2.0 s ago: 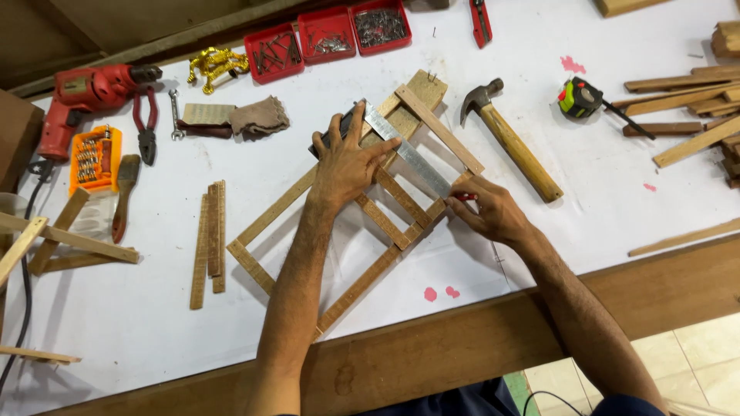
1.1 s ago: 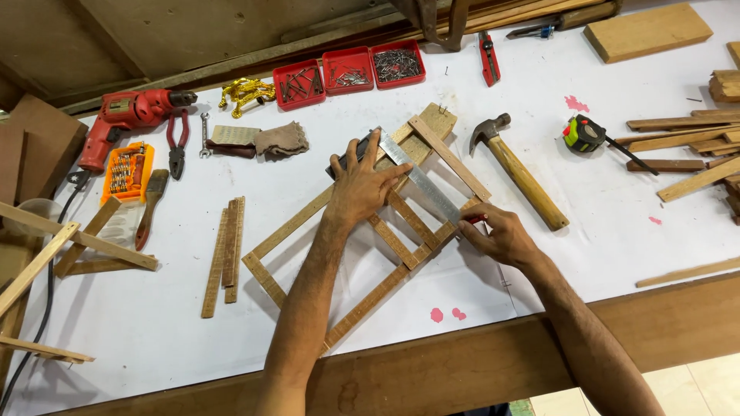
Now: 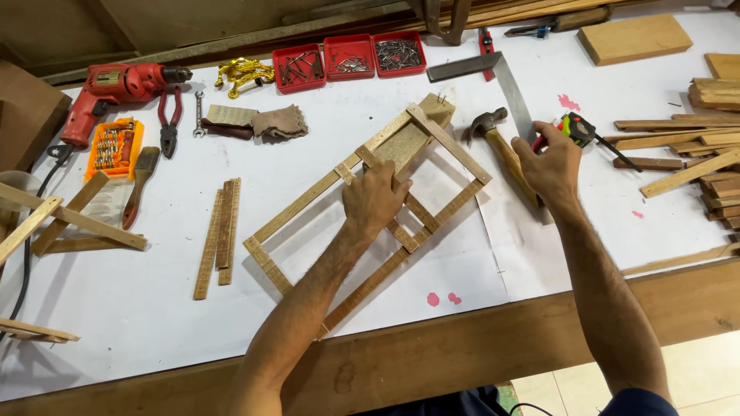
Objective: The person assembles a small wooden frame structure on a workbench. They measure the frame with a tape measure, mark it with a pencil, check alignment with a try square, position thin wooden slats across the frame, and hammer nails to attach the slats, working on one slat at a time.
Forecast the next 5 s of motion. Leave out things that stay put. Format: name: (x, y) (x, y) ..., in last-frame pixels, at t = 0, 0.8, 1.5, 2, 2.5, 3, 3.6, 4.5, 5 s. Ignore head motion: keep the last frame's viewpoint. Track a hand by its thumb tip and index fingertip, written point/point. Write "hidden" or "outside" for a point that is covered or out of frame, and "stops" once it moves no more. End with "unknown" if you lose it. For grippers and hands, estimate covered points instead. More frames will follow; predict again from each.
wooden frame with cross slats: (368, 217) (345, 185) (347, 180) (352, 181) (355, 170) (355, 170) (355, 170) (343, 182) (336, 169)
steel try square: (516, 106) (525, 134) (532, 142) stops
red pencil: (540, 142) hidden hidden (506, 179) stops
thin wooden slat: (230, 235) (230, 235) (230, 235) (230, 235) (230, 235) (230, 236) (218, 209) (401, 149) (396, 145)
dark brown wooden slat: (224, 225) (224, 225) (224, 225) (220, 222) (217, 218) (217, 229) (200, 218) (221, 208) (221, 208)
long light wooden slat: (208, 245) (208, 245) (208, 245) (213, 242) (216, 240) (212, 252) (209, 236) (224, 222) (224, 222)
left hand: (411, 186)/(388, 171) (376, 166)/(371, 148) (377, 175)/(374, 162) (237, 201)/(232, 193) (217, 223)/(200, 213) (211, 263)/(188, 235) (202, 259)/(190, 249) (357, 175)/(321, 156) (345, 166)/(322, 144)
right hand: (513, 140)/(528, 126) (524, 169)/(539, 157) (485, 182)/(487, 151) (332, 196)/(330, 185) (227, 216)/(221, 207) (225, 214)/(226, 213) (221, 201)/(217, 207) (405, 154)/(407, 153) (398, 152)/(401, 133)

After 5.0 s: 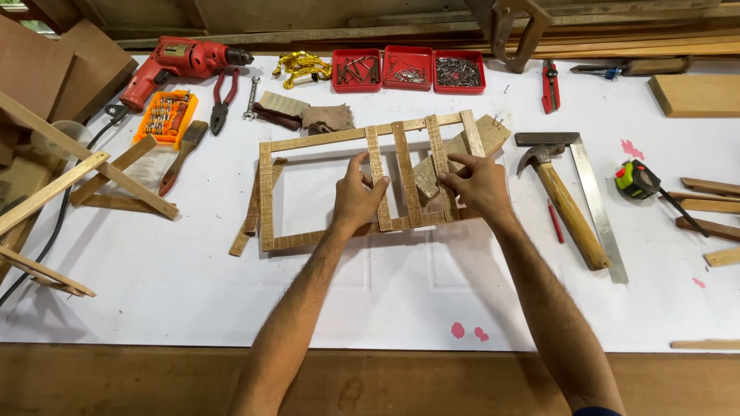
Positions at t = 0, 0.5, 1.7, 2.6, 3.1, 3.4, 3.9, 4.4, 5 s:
wooden frame with cross slats: (376, 181) (369, 177) (370, 188) (392, 216) (396, 215) (394, 214) (393, 212) (393, 214) (391, 218)
thin wooden slat: (442, 169) (437, 167) (438, 177) (462, 207) stops
left hand: (386, 180)/(366, 154) (406, 137)/(404, 125) (427, 128)/(424, 123) (446, 152)/(447, 148) stops
right hand: (442, 175)/(449, 157) (438, 177)/(442, 161) (474, 174)/(481, 165) (456, 214)/(466, 195) (461, 208)/(466, 194) (461, 209)/(465, 196) (462, 209)/(465, 195) (463, 211)/(467, 196) (469, 208)/(475, 197)

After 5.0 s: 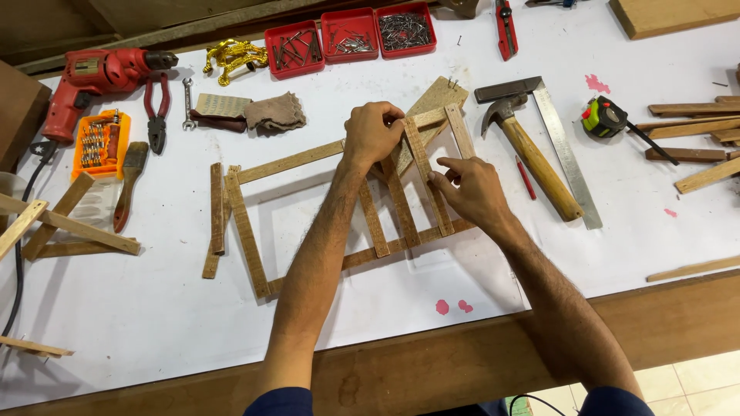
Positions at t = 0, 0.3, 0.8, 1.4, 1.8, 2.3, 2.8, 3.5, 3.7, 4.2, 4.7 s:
claw hammer with wooden handle: (532, 156) (532, 156) (532, 156) (532, 156) (532, 156) (532, 156) (532, 156) (514, 156) (523, 133) (438, 125) (426, 132)
thin wooden slat: (429, 176) (428, 177) (418, 190) (418, 190) (418, 190) (418, 190) (418, 190) (418, 190) (418, 190) (416, 183) (405, 188)
small nail: hidden hidden hidden hidden hidden hidden (416, 40) (393, 128) (388, 135) stops
left hand: (402, 123)/(402, 120) (399, 118)/(400, 112) (372, 135)/(372, 128) (360, 92)/(359, 90) (376, 66)/(376, 65) (383, 62)/(384, 57) (412, 40)/(412, 36) (395, 125)/(392, 121) (386, 134)/(383, 132) stops
right hand: (432, 178)/(437, 164) (432, 179)/(440, 166) (395, 165)/(397, 152) (391, 79)/(387, 74) (396, 60)/(389, 59) (395, 43)/(391, 43) (422, 44)/(418, 52) (506, 163)/(521, 152) (508, 127)/(529, 124) (409, 132)/(424, 123) (401, 141)/(414, 129)

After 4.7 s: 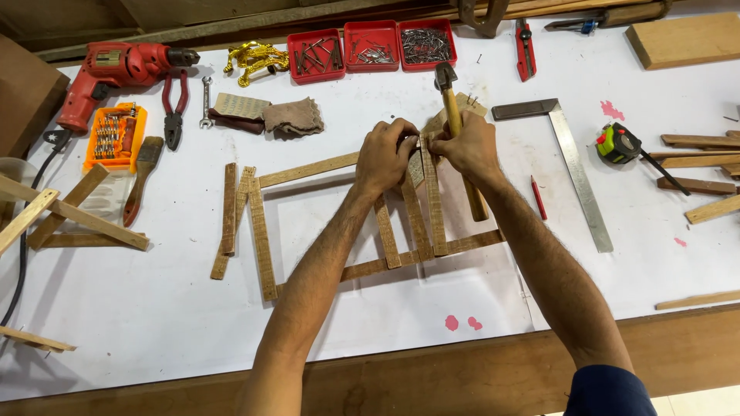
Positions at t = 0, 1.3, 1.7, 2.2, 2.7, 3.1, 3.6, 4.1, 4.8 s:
claw hammer with wooden handle: (459, 136) (459, 132) (459, 134) (460, 135) (459, 139) (469, 174) (469, 169) (470, 173) (467, 179)
small nail: (419, 141) (422, 136) (431, 135) (433, 136) (431, 140) (423, 141) (419, 139) (424, 140) (414, 153)
left hand: (416, 138)/(413, 132) (421, 136)/(416, 134) (426, 134)/(424, 131) (428, 137)/(422, 132) (428, 142)/(421, 136) (429, 142)/(421, 138) (425, 140)/(419, 136) (425, 142)/(419, 139) (432, 153)/(409, 120)
right hand: (432, 144)/(447, 132) (435, 139)/(447, 129) (434, 142)/(448, 131) (434, 143)/(448, 131) (436, 135)/(444, 132) (444, 162)/(454, 167) (448, 155)/(453, 162) (449, 158)/(455, 166) (443, 166)/(451, 174)

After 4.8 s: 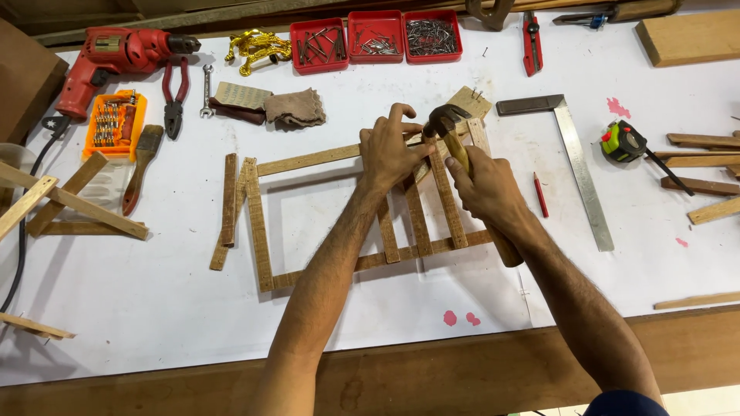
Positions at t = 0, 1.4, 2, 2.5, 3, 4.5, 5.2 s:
wooden frame with cross slats: (375, 207) (372, 210) (364, 211) (365, 209) (365, 209) (334, 170) (332, 167)
claw hammer with wooden handle: (472, 176) (481, 158) (484, 153) (455, 167) (504, 173) (471, 144) (468, 139)
thin wooden slat: (446, 193) (442, 193) (425, 194) (429, 194) (428, 192) (387, 142) (386, 140)
left hand: (437, 149)/(414, 115) (432, 154)/(421, 134) (412, 155)/(404, 137) (417, 155)/(403, 135) (418, 160)/(401, 134) (409, 208)/(402, 172) (408, 198)/(403, 179)
right hand: (448, 162)/(455, 170) (460, 140)/(473, 148) (460, 139)/(469, 151) (433, 155)/(442, 162) (472, 177)/(502, 172) (443, 141)/(455, 137) (440, 136)/(450, 134)

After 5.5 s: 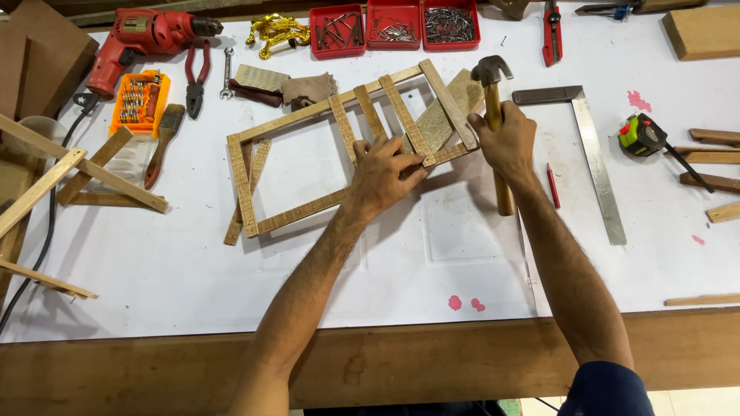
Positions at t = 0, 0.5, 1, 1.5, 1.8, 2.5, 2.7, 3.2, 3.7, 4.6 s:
claw hammer with wooden handle: (496, 129) (520, 177) (531, 218) (500, 230) (500, 230) (500, 230) (500, 230) (500, 230) (500, 230) (515, 213)
small nail: hidden hidden hidden hidden hidden hidden hidden hidden (478, 51) (436, 148)
left hand: (427, 178)/(421, 162) (436, 185)/(430, 167) (477, 243)/(473, 234) (497, 191)/(493, 181) (493, 85)/(490, 70) (442, 42)/(437, 40) (440, 42)/(442, 37) (446, 35)/(444, 26) (476, 49)/(469, 48) (440, 147)/(440, 141)
right hand: (469, 117)/(488, 122) (499, 172)/(517, 176) (521, 223)/(537, 219) (520, 181)/(534, 180) (496, 66)/(505, 49) (455, 41)/(453, 39) (453, 41)/(455, 38) (454, 31)/(458, 25) (479, 53)/(481, 60) (502, 224)/(534, 212)

